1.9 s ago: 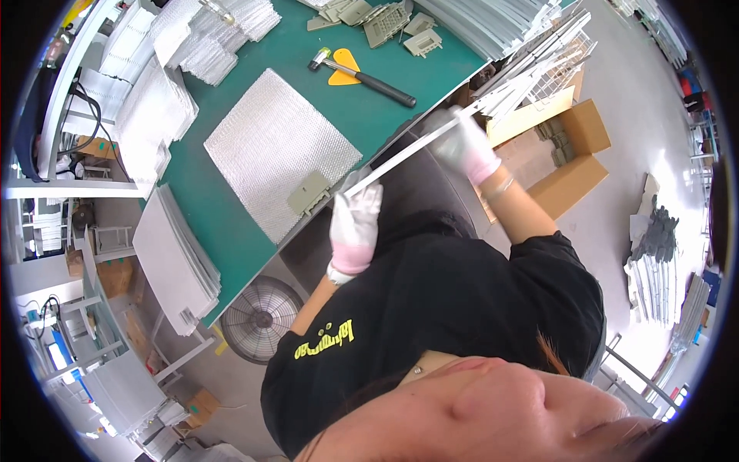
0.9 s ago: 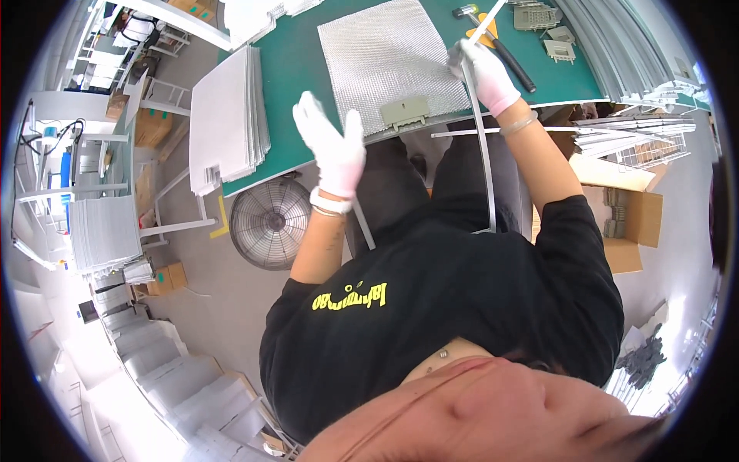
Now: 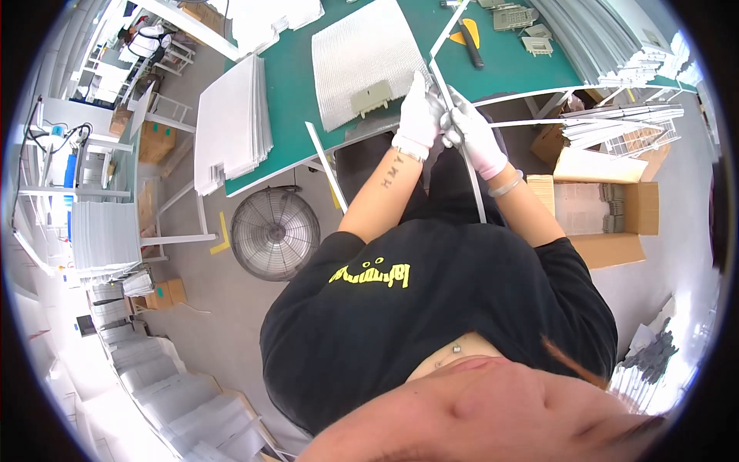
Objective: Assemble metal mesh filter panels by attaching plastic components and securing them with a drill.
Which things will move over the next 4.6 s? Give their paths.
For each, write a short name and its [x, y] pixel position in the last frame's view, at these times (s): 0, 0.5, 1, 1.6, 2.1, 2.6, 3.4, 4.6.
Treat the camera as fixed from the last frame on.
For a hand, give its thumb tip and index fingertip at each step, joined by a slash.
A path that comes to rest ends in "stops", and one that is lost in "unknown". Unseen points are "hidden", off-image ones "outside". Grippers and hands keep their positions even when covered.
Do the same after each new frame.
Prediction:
metal mesh filter panel with plastic latch: [367, 64] [366, 55] [370, 56] [369, 56] [359, 64] [378, 63] [290, 66] outside
bendable aluminum frame strip: [455, 125] [453, 119] [453, 117] [451, 116] [462, 118] [478, 125] [462, 115] [439, 47]
left hand: [415, 73]/[440, 74] [413, 66]/[432, 65] [419, 66]/[436, 70] [419, 66]/[440, 72] [419, 79]/[432, 76] [328, 96]/[348, 87] [284, 191]/[291, 159] [300, 82]/[288, 64]
right hand: [453, 106]/[443, 90] [451, 105]/[442, 88] [447, 110]/[444, 88] [446, 114]/[444, 92] [417, 68]/[423, 74] [444, 74]/[450, 76] [433, 86]/[421, 71] [439, 14]/[437, 6]

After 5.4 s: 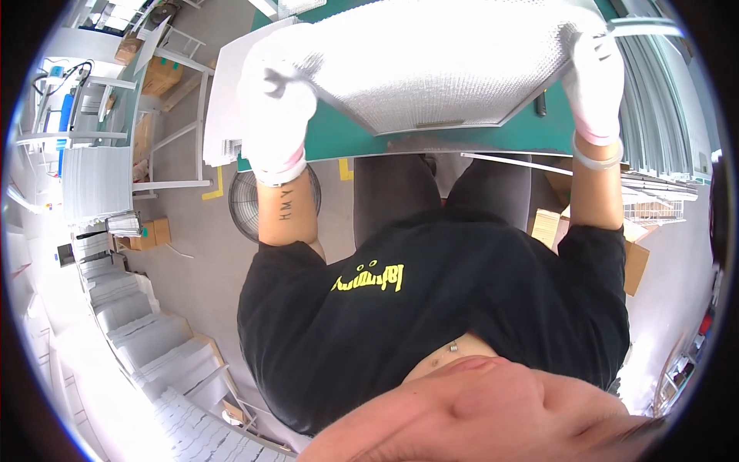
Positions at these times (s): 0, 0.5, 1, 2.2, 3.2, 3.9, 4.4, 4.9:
metal mesh filter panel with plastic latch: [439, 67] [472, 206] [462, 212] [467, 207] [445, 52] [424, 59] [417, 50] [412, 50]
bendable aluminum frame strip: [531, 99] [541, 145] [530, 153] [537, 146] [527, 73] [513, 94] stops
left hand: [321, 86]/[301, 47] [397, 200]/[422, 177] [418, 132]/[435, 117] [393, 167]/[405, 147] [334, 43]/[336, 34] [349, 34]/[289, 7] [330, 13]/outside [315, 22]/outside
right hand: [568, 41]/[559, 27] [581, 244]/[595, 225] [567, 255]/[578, 234] [578, 239]/[584, 216] [551, 33]/outside [500, 24]/outside [491, 10]/outside [499, 15]/outside

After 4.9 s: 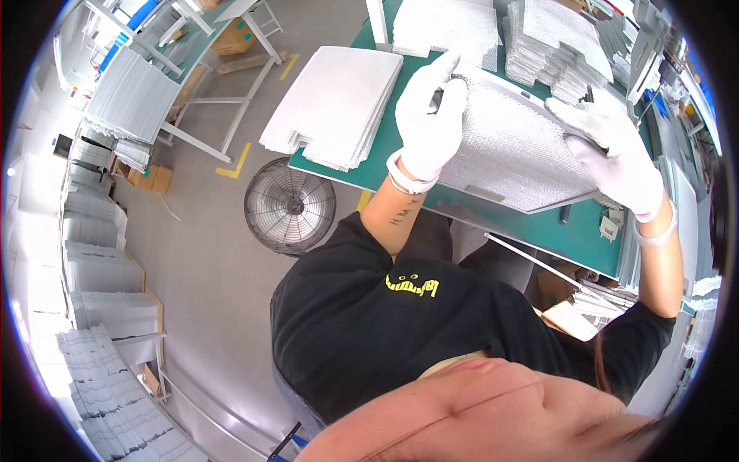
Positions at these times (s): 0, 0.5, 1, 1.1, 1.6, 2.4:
metal mesh filter panel with plastic latch: [516, 144] [514, 155] [511, 158] [509, 160] [531, 156] [499, 107]
bendable aluminum frame strip: [566, 201] [574, 201] [569, 200] [565, 200] [586, 194] [572, 169]
black-handled mallet: [565, 214] [565, 214] [565, 214] [565, 214] [565, 214] [596, 211]
left hand: [458, 84]/[451, 55] [454, 88]/[451, 64] [466, 101]/[460, 78] [466, 103]/[462, 82] [451, 101]/[451, 73] [568, 143]/[577, 144]
right hand: [578, 143]/[557, 108] [551, 128]/[538, 101] [520, 124]/[493, 89] [511, 121]/[486, 85] [629, 146]/[627, 127] [586, 216]/[579, 202]

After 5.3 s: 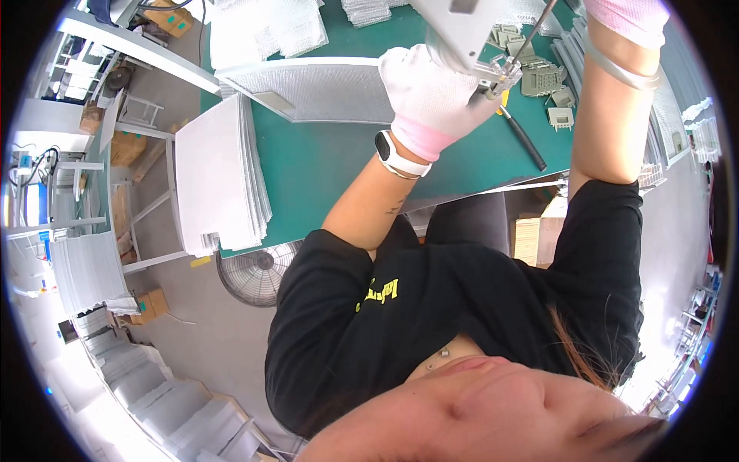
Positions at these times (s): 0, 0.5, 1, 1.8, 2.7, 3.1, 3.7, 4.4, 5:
metal mesh filter panel with plastic latch: [341, 90] [344, 89] [317, 87] hidden [378, 187] [489, 244] [484, 247] [491, 246] [480, 240]
bendable aluminum frame strip: [323, 62] [328, 60] [279, 52] hidden [410, 152] [502, 219] [497, 225] [505, 234] [494, 203]
power drill with gray screw feeder: hidden hidden [422, 26] [444, 45] [454, 58] [465, 139] [447, 128] [452, 130] hidden
left hand: [495, 82]/[476, 81] [492, 74]/[483, 67] [493, 82]/[487, 80] [480, 82]/[468, 81] [311, 170]/[290, 156] [457, 221]/[449, 201] [452, 230]/[446, 212] [464, 234]/[467, 207] [451, 211]/[441, 195]

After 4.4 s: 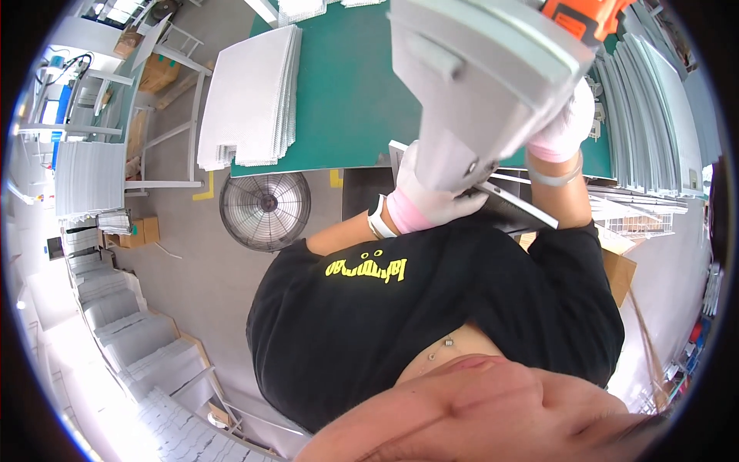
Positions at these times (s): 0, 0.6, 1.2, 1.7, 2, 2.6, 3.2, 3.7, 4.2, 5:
metal mesh filter panel with plastic latch: [506, 208] [490, 196] [694, 128] [673, 111] stops
bendable aluminum frame strip: [520, 203] [516, 167] hidden hidden hidden hidden hidden hidden hidden hidden
notched fine mesh sheet: [245, 97] [245, 97] [245, 97] [230, 89] [242, 78] [265, 126] [259, 123] [425, 89] [436, 89] [430, 84]
notched coarse mesh sheet: hidden hidden hidden hidden outside outside outside [369, 39] [469, 70] [431, 79]
left hand: [480, 194]/[488, 167] [473, 165]/[467, 145] [257, 138]/[225, 134] [223, 136]/[203, 133] [212, 152]/[199, 141] [279, 199]/[237, 181] [248, 231]/[218, 210] [454, 175]/[439, 153] [439, 102]/[419, 72] [404, 122]/[367, 86]
right hand: [557, 63]/[535, 31] [578, 80]/[592, 13] [703, 210]/[701, 200] [687, 192]/[696, 191] [625, 155]/[633, 137] outside outside [511, 45]/[495, 16] [538, 128]/[540, 104] [482, 119]/[490, 94]

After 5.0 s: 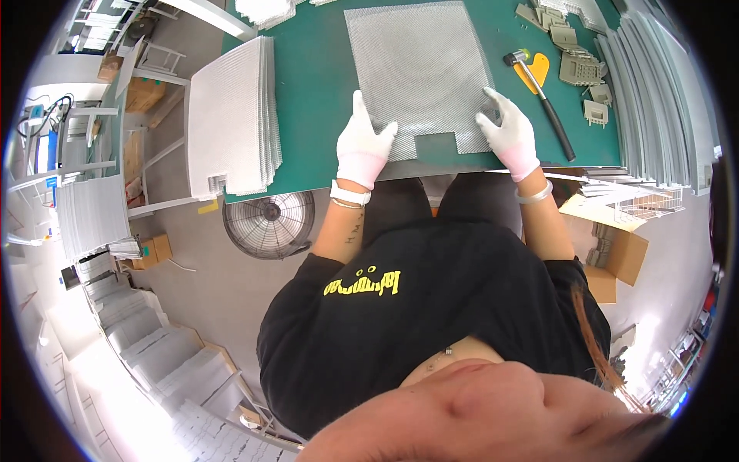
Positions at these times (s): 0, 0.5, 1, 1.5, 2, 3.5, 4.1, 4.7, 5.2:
notched ribbed mesh sheet: hidden hidden hidden outside outside [420, 77] [418, 82] stops
left hand: [396, 126]/[352, 92] [394, 129]/[354, 97] [390, 122]/[367, 84] outside outside [386, 131]/[354, 103] [386, 130]/[354, 102] [388, 128]/[381, 100] outside
right hand: [480, 116]/[487, 86] [478, 120]/[484, 93] [499, 47]/[503, 28] outside outside [483, 117]/[493, 85] [477, 119]/[487, 88] [518, 27]/[522, 27] outside

